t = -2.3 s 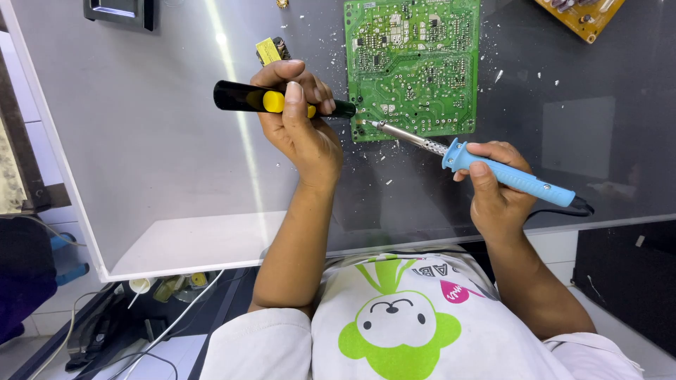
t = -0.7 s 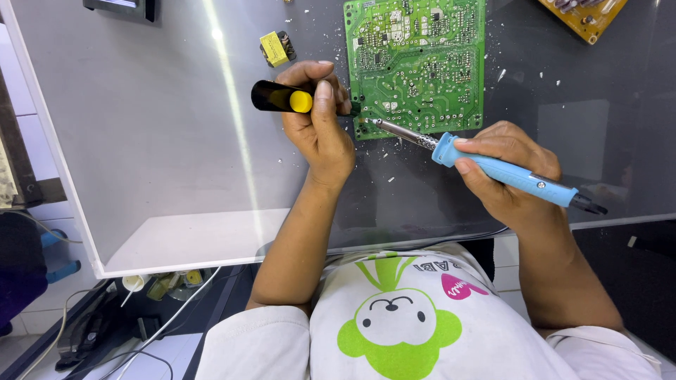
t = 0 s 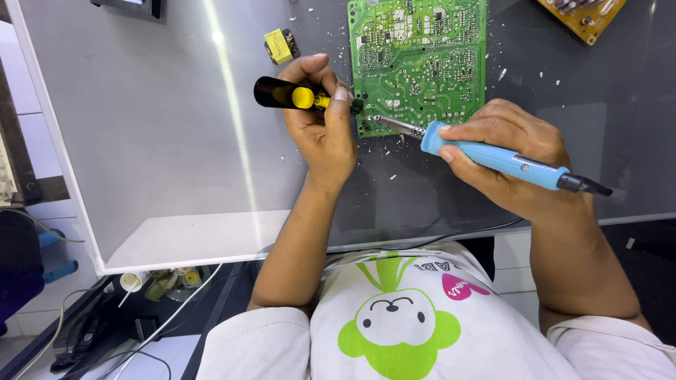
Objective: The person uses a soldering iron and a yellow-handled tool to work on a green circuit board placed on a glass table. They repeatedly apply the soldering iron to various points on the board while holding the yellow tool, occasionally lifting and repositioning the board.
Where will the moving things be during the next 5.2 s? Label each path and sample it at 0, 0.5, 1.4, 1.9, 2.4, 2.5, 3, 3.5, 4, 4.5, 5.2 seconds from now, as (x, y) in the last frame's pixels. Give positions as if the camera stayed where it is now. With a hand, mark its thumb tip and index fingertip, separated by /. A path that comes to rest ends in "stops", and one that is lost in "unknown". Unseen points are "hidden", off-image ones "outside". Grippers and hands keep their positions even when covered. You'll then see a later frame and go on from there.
blue-handled soldering iron: (475, 151) (470, 144) (466, 129) (472, 130) (482, 141) (491, 139) (552, 132) (552, 139) (538, 126) (530, 121) (538, 121)
black and yellow desoldering pump: (311, 99) (306, 102) (307, 99) (311, 98) (320, 99) (331, 96) (309, 127) (292, 108) (317, 98) (334, 57) outside
green circuit board: (418, 64) (418, 64) (418, 64) (418, 64) (418, 64) (418, 64) (418, 64) (418, 64) (418, 64) (418, 57) outside
left hand: (340, 90)/(322, 65) (340, 99)/(314, 65) (341, 97)/(314, 62) (344, 95)/(319, 60) (350, 94)/(332, 60) (360, 95)/(344, 58) (245, 150)/(337, 143) (279, 92)/(273, 61) (348, 94)/(318, 57) (352, 65)/(337, 53) outside
right hand: (441, 147)/(442, 132) (436, 137)/(439, 125) (441, 114)/(448, 113) (443, 120)/(448, 113) (456, 131)/(462, 120) (476, 132)/(480, 121) (580, 128)/(561, 125) (582, 135)/(558, 134) (578, 134)/(549, 123) (569, 128)/(541, 112) (576, 126)/(546, 116)

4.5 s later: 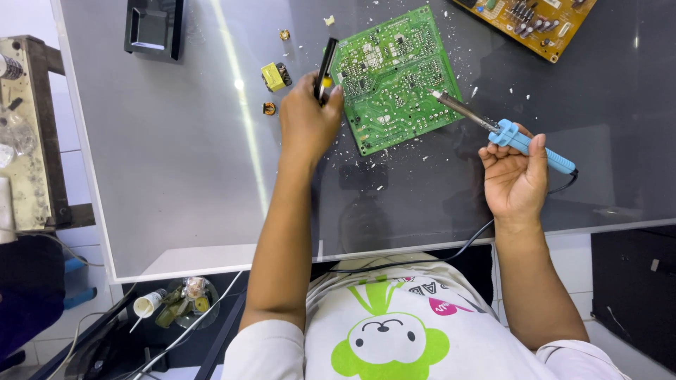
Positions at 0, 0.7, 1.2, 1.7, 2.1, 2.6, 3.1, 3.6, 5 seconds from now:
blue-handled soldering iron: (507, 134) (511, 132) (510, 134) (545, 127) (536, 128) (509, 123) (576, 27) (503, 41) (515, 46)
black and yellow desoldering pump: (322, 84) (348, 22) (362, 46) (288, 120) (309, 140) (307, 92) (326, 90) (323, 102) (315, 71)
green circuit board: (395, 81) (391, 17) (404, 5) (381, 109) (389, 145) (384, 82) (388, 82) (389, 74) (389, 74)
left hand: (337, 91)/(325, 82) (369, 16)/(353, 5) (374, 38)/(368, 28) (314, 108)/(309, 109) (333, 131)/(328, 134) (321, 74)/(324, 73) (363, 122)/(325, 76) (352, 123)/(329, 90) (338, 64)/(324, 37)
right hand: (543, 138)/(516, 125) (546, 135)/(519, 127) (545, 135)/(517, 129) (580, 144)/(547, 142) (569, 140)/(537, 133) (543, 133)/(518, 118) (642, 4)/(588, 19) (545, 11)/(504, 37) (558, 16)/(520, 42)

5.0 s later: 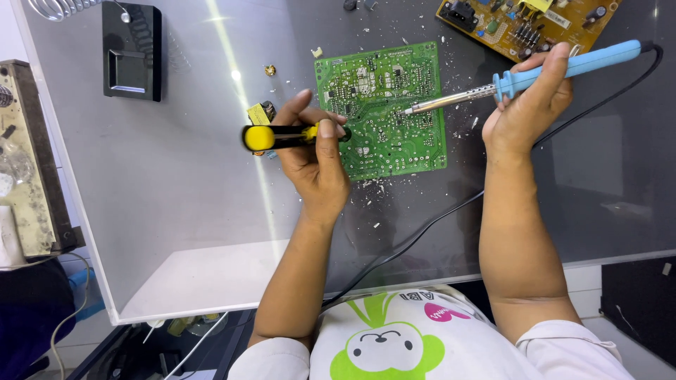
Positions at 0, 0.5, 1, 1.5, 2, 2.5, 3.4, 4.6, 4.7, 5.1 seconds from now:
blue-handled soldering iron: (518, 81) (539, 83) (522, 87) (517, 90) (515, 92) (517, 93) (514, 91) (509, 107) (511, 109) (510, 117)
black and yellow desoldering pump: (298, 135) (316, 143) (316, 143) (317, 143) (319, 143) (317, 141) (315, 142) (314, 134) (309, 130) (326, 108)
left hand: (323, 126)/(306, 98) (342, 128)/(328, 107) (346, 129)/(329, 105) (347, 129)/(330, 105) (350, 130)/(332, 106) (347, 128)/(329, 103) (345, 128)/(326, 103) (345, 120)/(318, 92) (343, 116)/(310, 87) (356, 96)/(329, 67)
right hand: (565, 53)/(523, 76) (593, 53)/(544, 75) (571, 58)/(522, 79) (561, 61)/(516, 83) (558, 65)/(513, 87) (560, 63)/(517, 88) (559, 59)/(513, 84) (507, 75)/(496, 101) (503, 79)/(495, 103) (502, 96)/(494, 107)

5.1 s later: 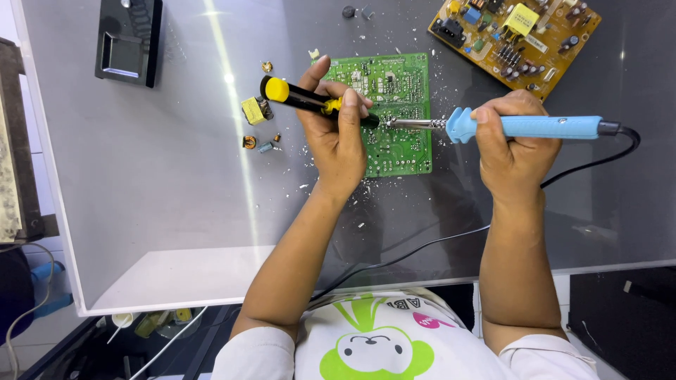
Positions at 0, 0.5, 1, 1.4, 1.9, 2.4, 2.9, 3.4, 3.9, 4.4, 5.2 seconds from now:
blue-handled soldering iron: (491, 126) (539, 125) (501, 140) (492, 144) (491, 146) (477, 136) (477, 130) (542, 137) (510, 85) (477, 102) (480, 99)
black and yellow desoldering pump: (320, 103) (349, 96) (319, 96) (318, 100) (323, 100) (331, 95) (332, 95) (342, 93) (213, 33) (152, 66) (194, 58)
left hand: (349, 94)/(325, 64) (377, 93)/(363, 62) (351, 89)/(339, 63) (350, 94)/(338, 69) (350, 93)/(340, 68) (358, 89)/(348, 66) (360, 90)/(351, 66) (371, 97)/(367, 75) (204, 38)/outside (82, 68)/(193, 93) (176, 40)/(200, 26)
right hand: (484, 105)/(477, 116) (563, 108)/(537, 120) (527, 125)/(503, 135) (515, 129)/(491, 137) (513, 129)/(489, 139) (467, 118)/(462, 125) (463, 113)/(460, 121) (591, 136)/(552, 131) (552, 66)/(520, 75) (519, 86)/(488, 93) (520, 88)/(491, 92)

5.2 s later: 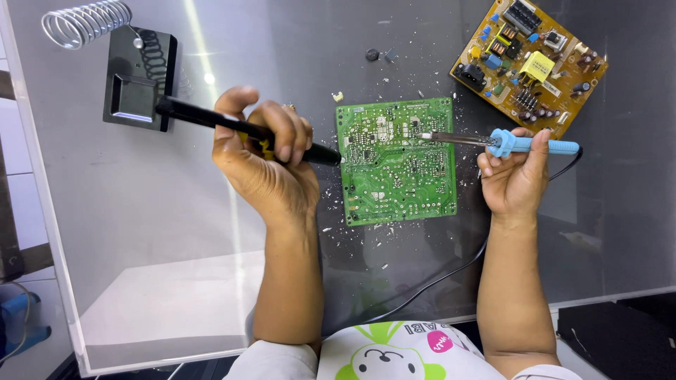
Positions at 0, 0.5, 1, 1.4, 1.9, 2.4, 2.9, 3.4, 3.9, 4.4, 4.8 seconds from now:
blue-handled soldering iron: (504, 142) (508, 143) (511, 137) (509, 135) (515, 137) (515, 137) (518, 139) (516, 139) (515, 138) (509, 133) (511, 128)
black and yellow desoldering pump: (251, 132) (298, 106) (339, 104) (329, 108) (320, 107) (319, 106) (317, 105) (316, 105) (313, 104) stops
left hand: (234, 115)/(258, 100) (319, 99)/(313, 77) (362, 98)/(357, 74) (350, 99)/(348, 74) (344, 98)/(340, 73) (343, 98)/(339, 73) (341, 97)/(337, 73) (339, 99)/(335, 72) (337, 98)/(333, 71) stops
right hand: (545, 135)/(515, 136) (553, 132)/(517, 138) (551, 121)/(508, 132) (546, 120)/(507, 129) (557, 122)/(514, 133) (556, 121)/(514, 131) (555, 121)/(517, 135) (552, 122)/(516, 135) (547, 120)/(517, 135) (540, 112)/(509, 125) (545, 107)/(510, 121)

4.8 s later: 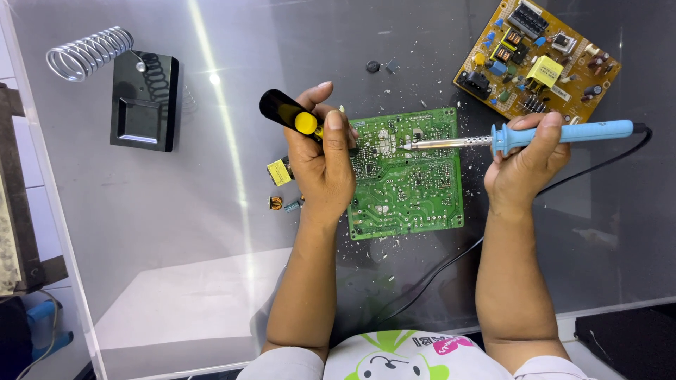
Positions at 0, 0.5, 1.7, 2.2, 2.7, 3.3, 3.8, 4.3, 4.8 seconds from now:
blue-handled soldering iron: (518, 138) (513, 138) (513, 136) (519, 141) (513, 167) (546, 160) (494, 153) (508, 155) (534, 175)
black and yellow desoldering pump: (309, 125) (308, 125) (306, 125) (300, 127) (344, 120) (365, 123) (258, 172) (255, 121) (259, 184)
green circuit board: (401, 174) (401, 174) (401, 174) (401, 174) (401, 174) (401, 174) (408, 183) (393, 199) (393, 199)
left hand: (332, 118)/(326, 91) (330, 118)/(324, 91) (326, 118)/(320, 92) (334, 128)/(305, 89) (375, 127)/(346, 81) (394, 133)/(383, 98) (194, 220)/(289, 188) (286, 139)/(287, 107) (200, 208)/(293, 193)
right hand: (552, 117)/(516, 130) (547, 117)/(515, 132) (543, 112)/(514, 129) (536, 120)/(515, 133) (523, 151)/(509, 156) (593, 153)/(557, 157) (540, 157)/(507, 146) (556, 160)/(521, 151) (596, 172)/(546, 170)

